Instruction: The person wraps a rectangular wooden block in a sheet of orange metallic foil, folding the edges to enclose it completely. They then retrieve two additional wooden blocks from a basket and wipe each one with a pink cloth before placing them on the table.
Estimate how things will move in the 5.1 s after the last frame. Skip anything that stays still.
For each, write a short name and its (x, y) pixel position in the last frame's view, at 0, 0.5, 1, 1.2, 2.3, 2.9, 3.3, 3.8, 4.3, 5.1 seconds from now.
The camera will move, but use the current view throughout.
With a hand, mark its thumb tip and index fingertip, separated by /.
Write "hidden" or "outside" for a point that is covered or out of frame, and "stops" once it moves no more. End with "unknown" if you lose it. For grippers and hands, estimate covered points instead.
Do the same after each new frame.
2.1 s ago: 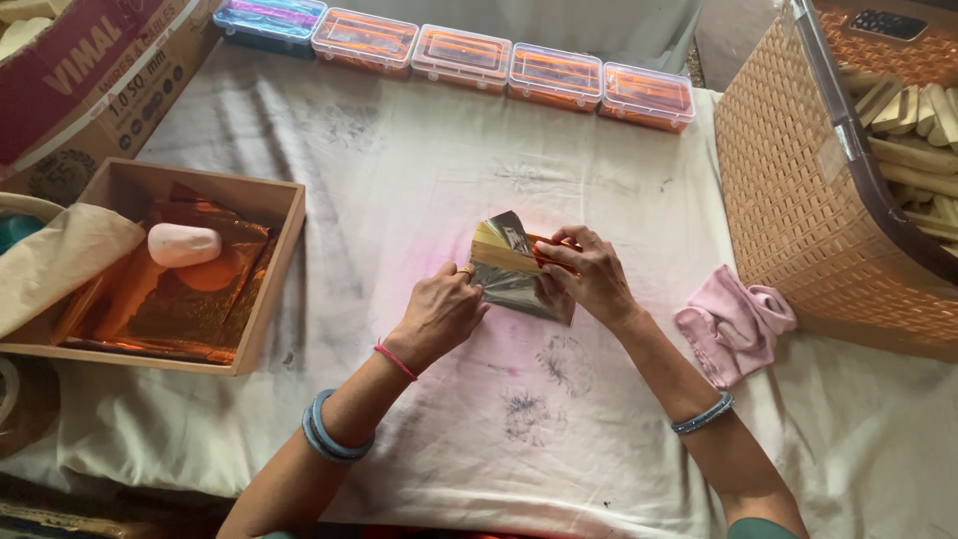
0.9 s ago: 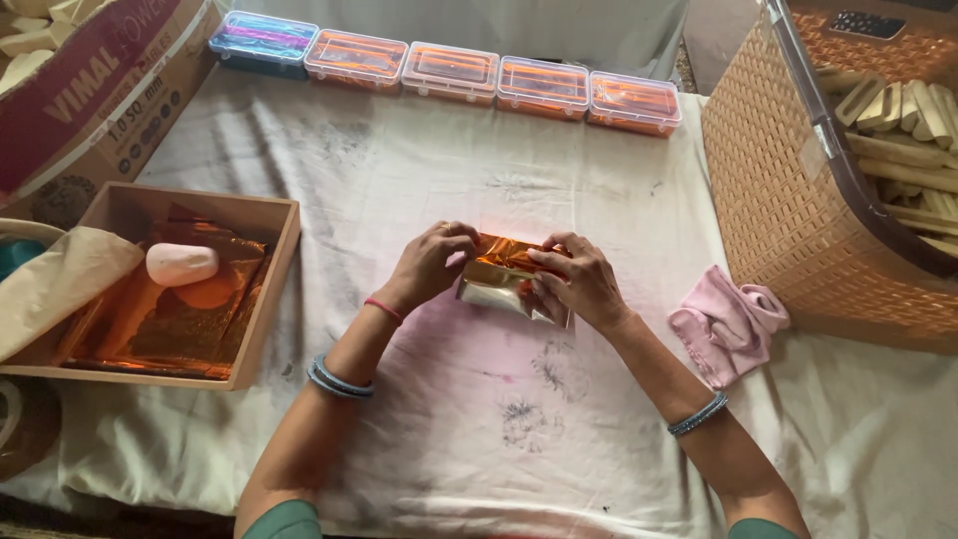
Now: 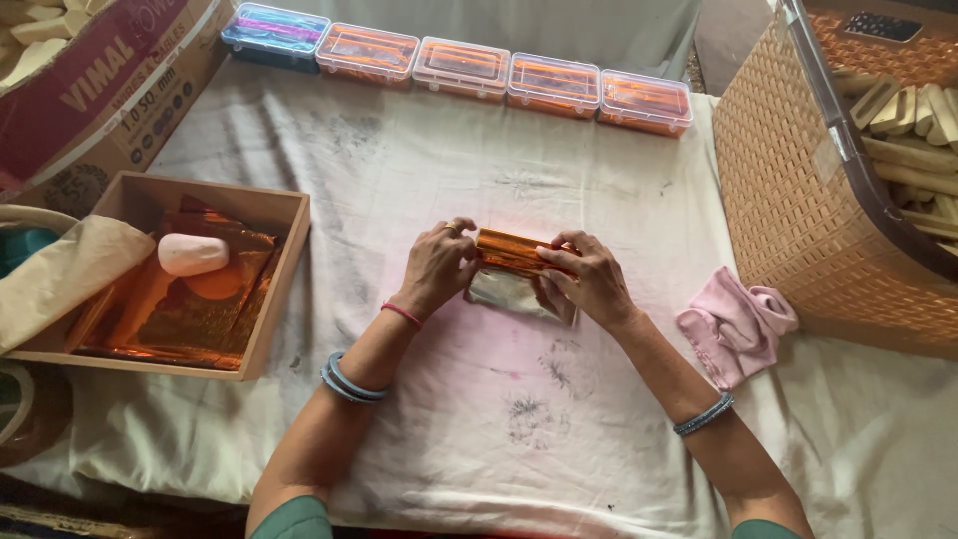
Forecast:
orange metallic foil sheet: (516, 269) (524, 271) (528, 258) (530, 260) (537, 257) (527, 259) (522, 260) (516, 260) (516, 274) (517, 282)
left hand: (476, 256)/(468, 261) (509, 256)/(507, 215) (500, 260)/(498, 233) (503, 259)/(497, 233) (507, 261)/(499, 234) (496, 263)/(495, 228) (481, 266)/(490, 211) (491, 292)/(507, 282) (490, 313)/(493, 304) (498, 323)/(485, 324)
right hand: (549, 274)/(542, 253) (549, 274)/(540, 254) (553, 273)/(555, 240) (551, 275)/(555, 241) (584, 233)/(577, 225) (533, 267)/(530, 240) (528, 268)/(526, 240) (524, 276)/(524, 248) (523, 278)/(523, 256) (529, 288)/(523, 267)

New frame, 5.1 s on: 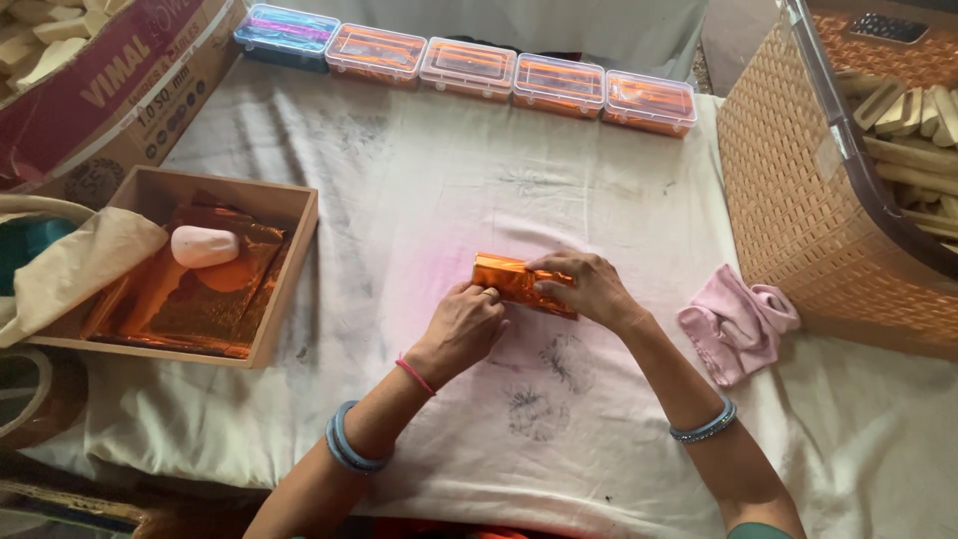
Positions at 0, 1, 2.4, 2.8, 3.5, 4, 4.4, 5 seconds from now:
orange metallic foil sheet: (524, 281) (563, 233) (660, 218) stops
left hand: (505, 322)/(491, 322) (546, 406)/(557, 369) (557, 386)/(556, 372) (590, 286)/(589, 282) stops
right hand: (535, 287)/(530, 266) (569, 258)/(582, 232) (641, 322)/(657, 291) (813, 180)/(821, 161) (821, 142)/(818, 157) (794, 165)/(790, 188) (796, 164)/(794, 183) (792, 180)/(796, 185)

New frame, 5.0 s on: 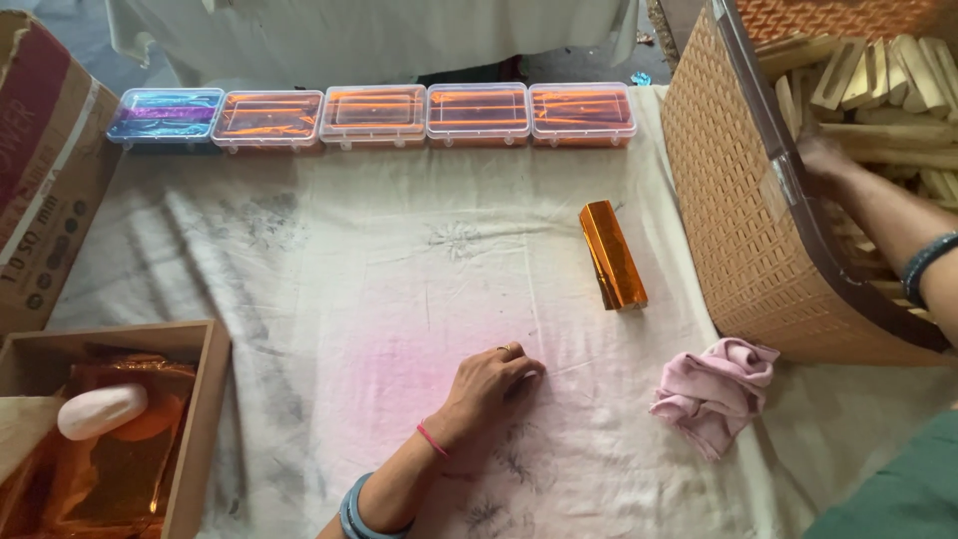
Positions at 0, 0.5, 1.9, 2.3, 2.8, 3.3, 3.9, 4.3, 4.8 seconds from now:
slotted wooden block: hidden hidden hidden hidden hidden hidden (850, 85) (829, 80) (480, 266)
slotted wooden block: hidden hidden hidden hidden hidden hidden outside (909, 15) (378, 379)
white stick: (786, 103) hidden (829, 68) (843, 75) hidden hidden hidden hidden hidden
right hand: (774, 155)/(781, 158) (781, 150)/(772, 152) (926, 51)/(912, 34) (922, 33)/(918, 43) (766, 141)/(772, 145) (761, 119)/(764, 113) (902, 30)/(897, 13) (860, 60)/(891, 8) (525, 262)/(507, 250)

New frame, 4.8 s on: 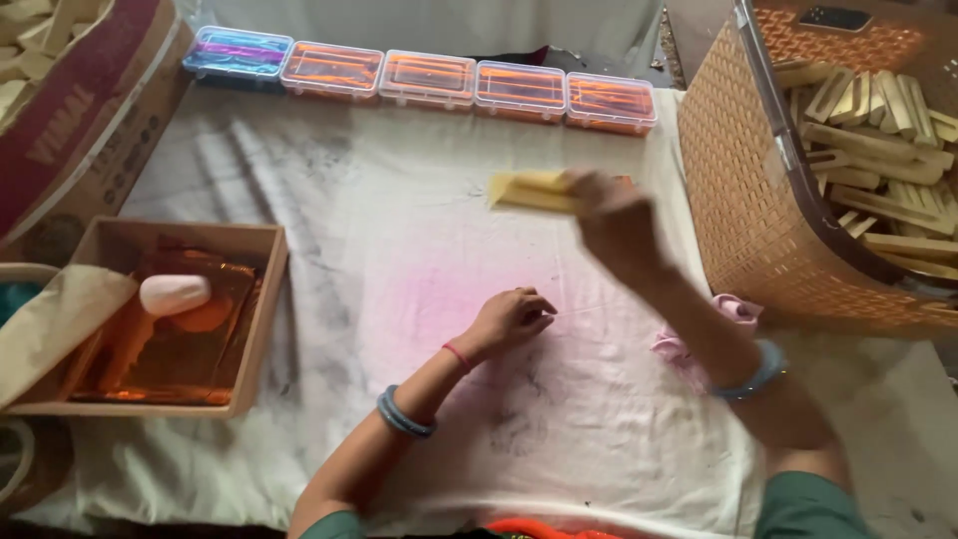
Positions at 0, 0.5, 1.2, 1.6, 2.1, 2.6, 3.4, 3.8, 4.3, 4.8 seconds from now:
slotted wooden block: (536, 199) (498, 231) (494, 242) (503, 248) (489, 255) (490, 257) (504, 247) (484, 254) (495, 241) (489, 246)
slotted wooden block: (536, 183) (550, 240) stops
pink cloth: (700, 338) (700, 338) (730, 319) (678, 262) (538, 246) (523, 247) (475, 277) (501, 239) (534, 216) (522, 218)
left hand: (547, 320)/(550, 314) (455, 279)/(453, 275) (469, 271)/(462, 253) (479, 278)/(468, 256) (470, 281)/(464, 262) (470, 279)/(465, 262) (469, 273)/(463, 261) (472, 268)/(453, 219) (476, 261)/(467, 241) (471, 263)/(475, 244)
right hand: (582, 194)/(570, 181) (554, 265)/(564, 245) (671, 335)/(702, 296) (647, 269)/(675, 250) (516, 249)/(522, 237) (512, 248)/(519, 234) (479, 282)/(470, 268) (488, 264)/(500, 227) (528, 235)/(533, 212) (498, 241)/(494, 232)

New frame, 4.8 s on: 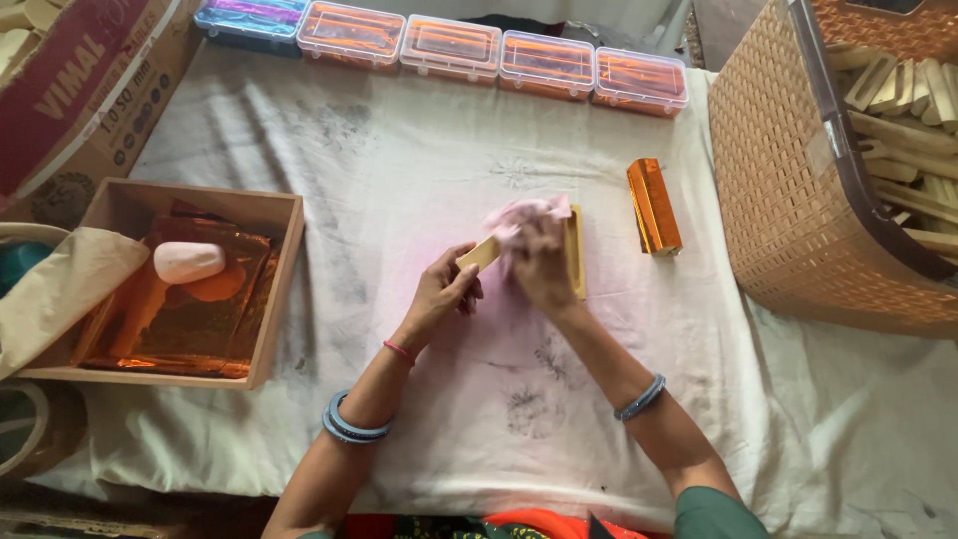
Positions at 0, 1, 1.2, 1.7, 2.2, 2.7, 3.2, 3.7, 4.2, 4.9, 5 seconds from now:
slotted wooden block: (493, 249) (483, 244) (483, 241) (489, 231) (490, 235) (491, 238) (485, 247) (482, 248) (488, 242) (479, 234) (479, 228)
pink cloth: (527, 220) (499, 241) (509, 225) (494, 258) (523, 234) (486, 250) (522, 228) (515, 238) (519, 234) (504, 238) (479, 260)
left hand: (474, 267)/(478, 246) (462, 250)/(467, 282) (459, 250)/(469, 283) (453, 249)/(466, 245) (464, 254)/(472, 247) (448, 249)/(462, 249) (475, 275)/(466, 245) (451, 254)/(453, 245) (466, 254)/(470, 249) (449, 248)/(476, 263) (437, 240)/(476, 255)
right hand: (502, 243)/(497, 234) (481, 266)/(477, 237) (478, 258)/(475, 228) (482, 273)/(471, 259) (520, 247)/(518, 222) (474, 275)/(465, 245) (504, 243)/(503, 219) (511, 254)/(505, 245) (516, 236)/(515, 213) (492, 259)/(484, 221) (466, 279)/(457, 260)

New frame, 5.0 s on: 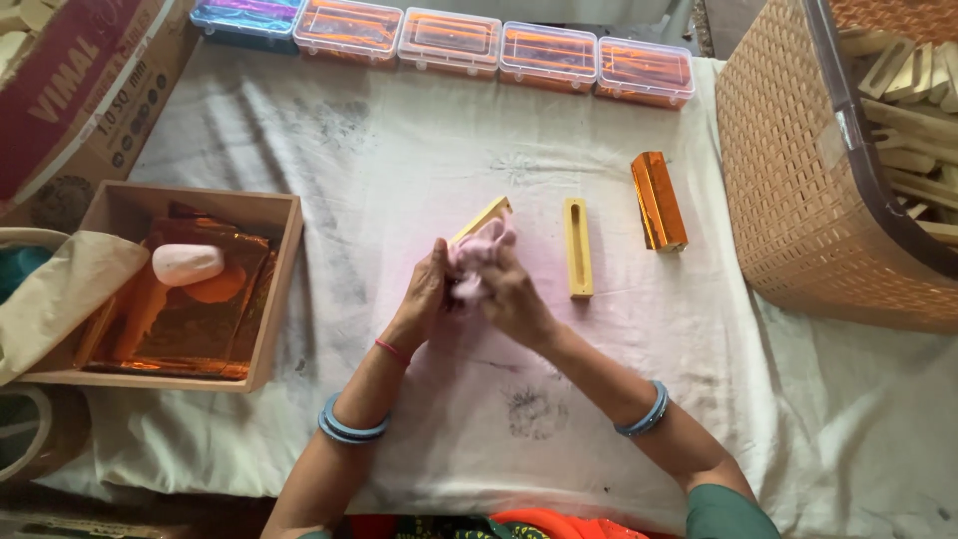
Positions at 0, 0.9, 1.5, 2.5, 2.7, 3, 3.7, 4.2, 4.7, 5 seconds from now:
slotted wooden block: (479, 226) (473, 227) (489, 247) (481, 244) (491, 247) (485, 240) (444, 240) (475, 267) (461, 241) (488, 249)
pink cloth: (479, 258) (503, 242) (489, 256) (529, 235) (491, 247) (550, 220) (489, 271) (515, 244) (464, 303) (497, 263)
left hand: (437, 238)/(476, 252) (456, 257)/(466, 246) (473, 279)/(468, 256) (464, 264)/(450, 227) (465, 273)/(452, 218) (464, 262)/(445, 217) (433, 239)/(454, 248) (467, 256)/(485, 263) (416, 235)/(471, 233) (448, 254)/(481, 259)
right hand: (467, 277)/(456, 258) (483, 260)/(472, 247) (476, 278)/(464, 272) (531, 243)/(516, 238) (492, 257)/(465, 258) (504, 243)/(512, 209) (477, 278)/(478, 262) (500, 256)/(503, 230) (457, 319)/(446, 300) (469, 272)/(479, 253)

